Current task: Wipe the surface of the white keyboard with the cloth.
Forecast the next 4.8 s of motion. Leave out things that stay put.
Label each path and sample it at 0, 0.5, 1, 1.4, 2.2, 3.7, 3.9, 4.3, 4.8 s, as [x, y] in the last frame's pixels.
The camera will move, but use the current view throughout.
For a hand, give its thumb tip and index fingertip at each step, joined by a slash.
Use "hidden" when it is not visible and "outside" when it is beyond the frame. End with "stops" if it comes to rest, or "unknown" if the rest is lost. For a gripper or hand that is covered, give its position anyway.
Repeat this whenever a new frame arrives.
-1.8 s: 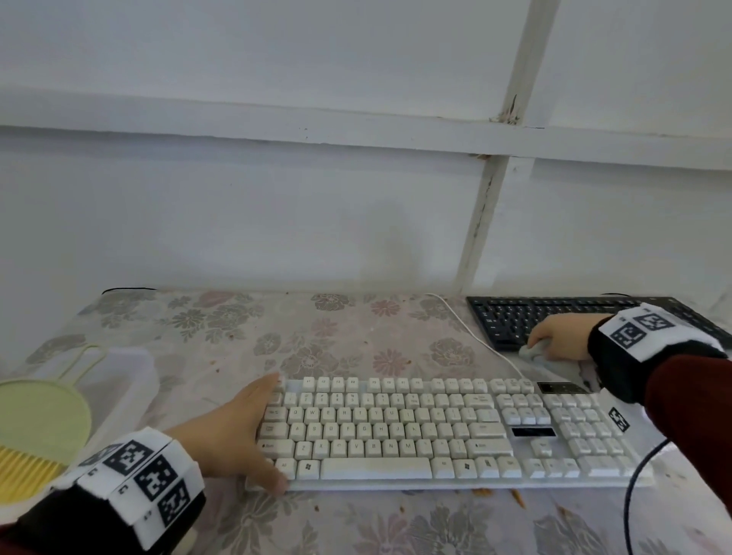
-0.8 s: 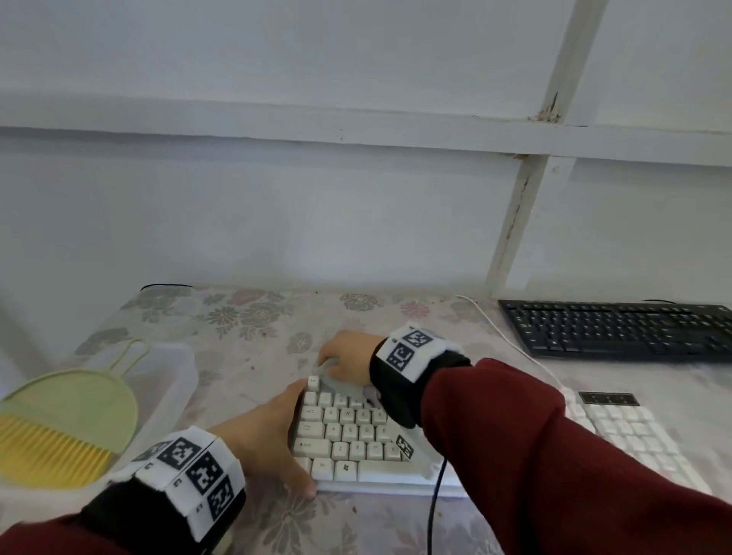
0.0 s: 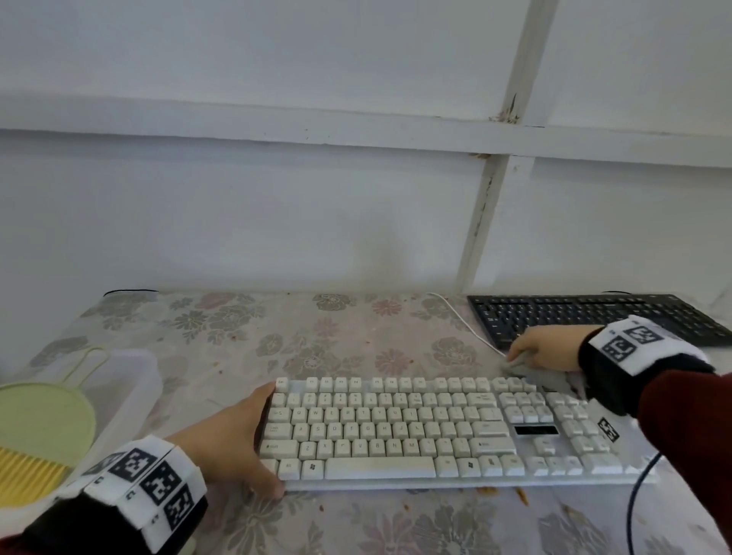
grey cloth: [542, 377] [553, 367] [287, 391] [302, 398] [387, 388] [441, 395] [439, 393] [464, 383] [516, 381]
right hand: [526, 359]/[510, 364] [528, 349]/[518, 349] [293, 379]/[286, 383] [306, 378]/[297, 382] [374, 371]/[365, 367] [437, 372]/[435, 384] [437, 367]/[442, 383] [445, 361]/[440, 368] [504, 355]/[493, 357]

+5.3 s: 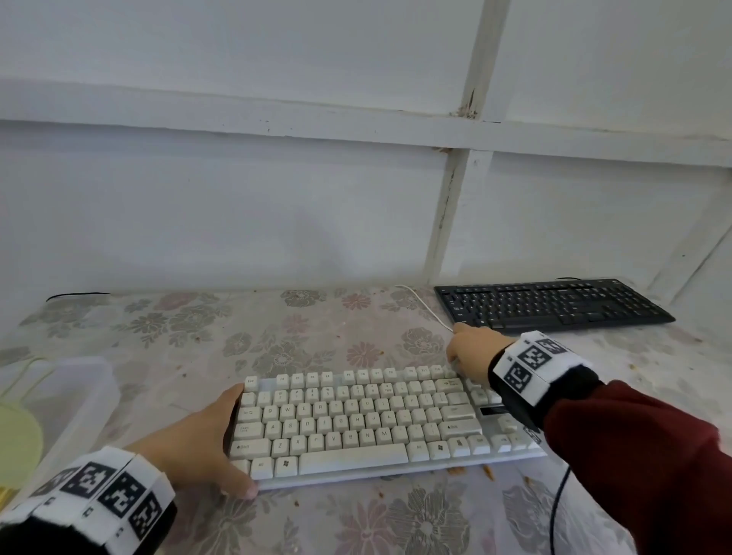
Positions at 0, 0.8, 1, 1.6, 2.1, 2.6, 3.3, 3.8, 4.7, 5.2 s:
grey cloth: [475, 390] [512, 372] [372, 376] [359, 383] [477, 387] [323, 380] [471, 389] [532, 394] [563, 389] [549, 388]
right hand: [462, 357]/[457, 361] [488, 346]/[480, 339] [342, 343]/[344, 355] [371, 370]/[371, 382] [457, 361]/[449, 346] [297, 354]/[310, 368] [456, 364]/[447, 360] [517, 367]/[513, 377] [547, 361]/[543, 367] [539, 354]/[542, 371]

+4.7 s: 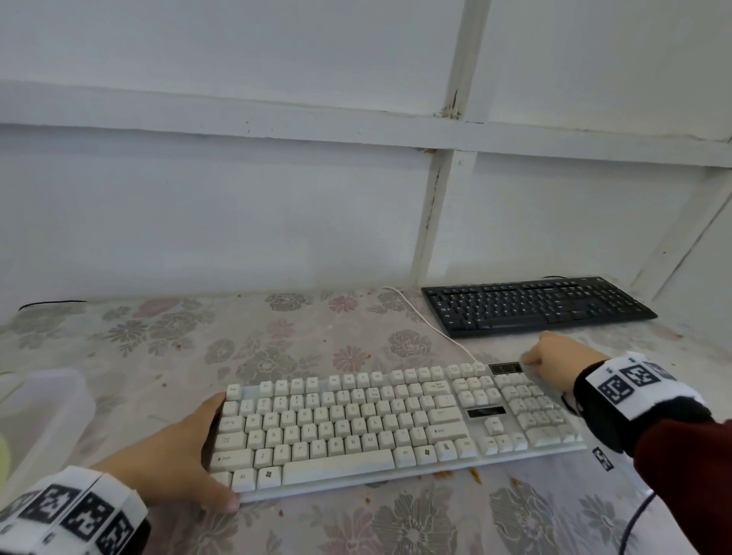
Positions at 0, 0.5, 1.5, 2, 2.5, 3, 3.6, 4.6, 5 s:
grey cloth: [549, 388] [535, 389] [289, 416] [285, 409] [304, 408] [223, 422] [356, 401] [407, 400] [376, 408]
right hand: [533, 361]/[529, 367] [524, 354]/[528, 371] [309, 406]/[289, 412] [280, 388]/[294, 407] [307, 396]/[311, 413] [234, 407]/[234, 432] [355, 384]/[358, 403] [388, 370]/[386, 375] [369, 397]/[364, 410]

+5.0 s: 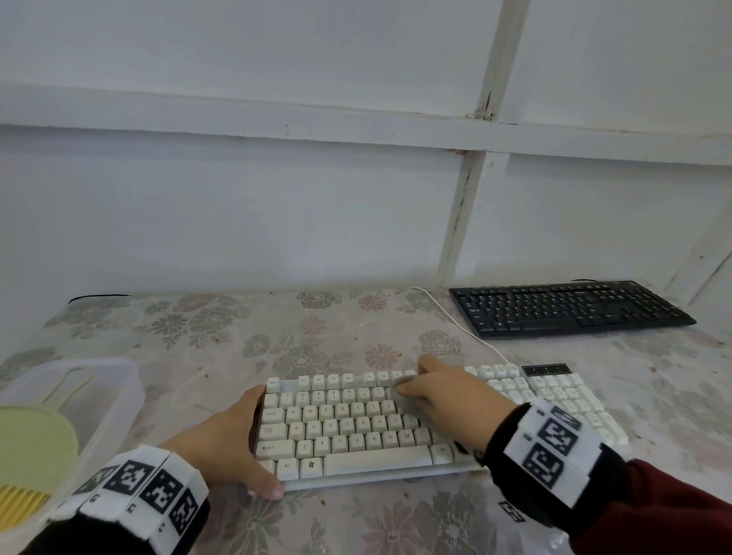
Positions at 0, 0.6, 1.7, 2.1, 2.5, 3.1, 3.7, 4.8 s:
grey cloth: [412, 405] [434, 399] [508, 388] [513, 394] [549, 402] [527, 391] [563, 394] [607, 399]
right hand: [405, 394]/[400, 406] [410, 370]/[410, 378] [494, 372]/[503, 392] [496, 380]/[495, 386] [522, 373]/[530, 396] [507, 371]/[516, 393] [546, 364]/[530, 358] [587, 371]/[579, 372]

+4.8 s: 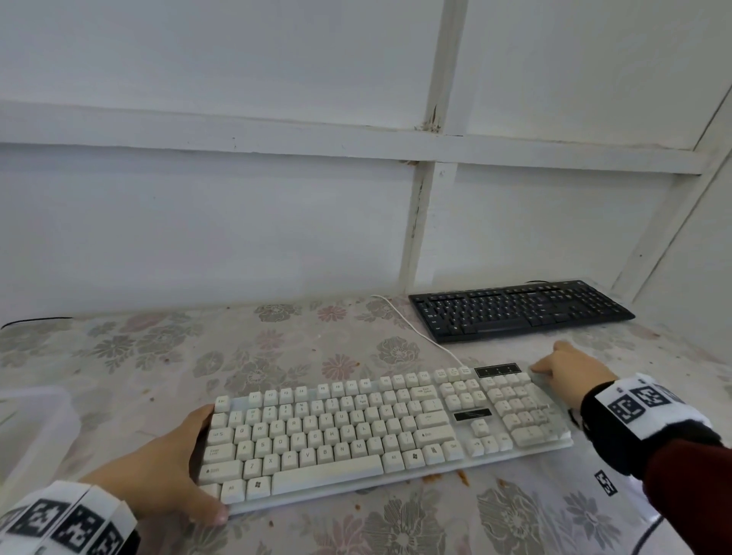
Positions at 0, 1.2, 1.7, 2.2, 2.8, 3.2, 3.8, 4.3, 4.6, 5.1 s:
grey cloth: [552, 395] [227, 438] [242, 430] [255, 425] [303, 432] [233, 446] [343, 437] [401, 428] [449, 425] [392, 429]
left hand: [229, 530]/[229, 403] [235, 515]/[235, 402] [231, 514]/[234, 401] [231, 520]/[236, 402] [230, 514]/[233, 401] [230, 517]/[233, 405] [234, 511]/[230, 399] [229, 522]/[233, 402] [229, 527]/[232, 402] [230, 517]/[228, 403]
right hand: [533, 369]/[528, 370] [237, 419]/[234, 441] [267, 429]/[243, 433] [266, 415]/[270, 437] [291, 418]/[301, 427] [229, 427]/[226, 437] [333, 411]/[332, 424] [385, 404]/[382, 408] [430, 399]/[417, 404] [363, 406]/[363, 415]

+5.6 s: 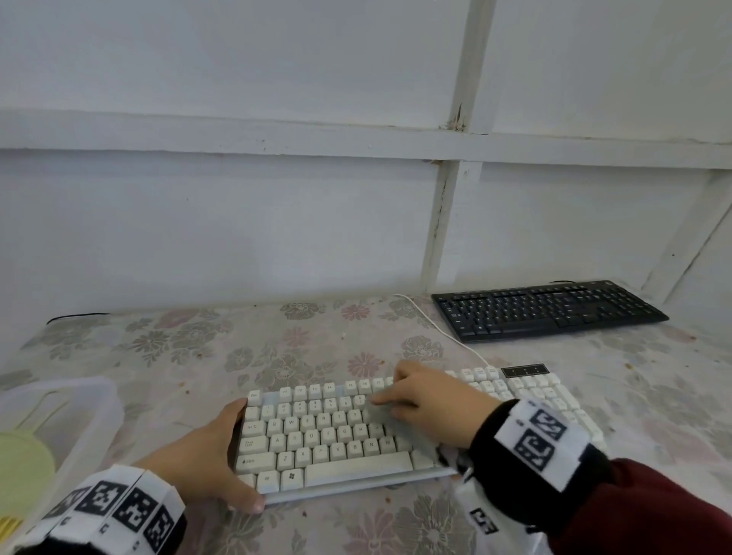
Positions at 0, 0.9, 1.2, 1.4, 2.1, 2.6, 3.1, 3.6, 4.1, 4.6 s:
grey cloth: [403, 429] [526, 422] [522, 407] [508, 423] [570, 406] [582, 411] [566, 413] [559, 415] [403, 424] [277, 448]
right hand: [383, 401]/[367, 402] [501, 396]/[482, 390] [496, 374]/[480, 368] [482, 393]/[463, 387] [546, 379]/[527, 372] [556, 385]/[538, 379] [542, 386]/[521, 379] [538, 389]/[515, 382] [369, 394]/[356, 390] [281, 430]/[261, 434]

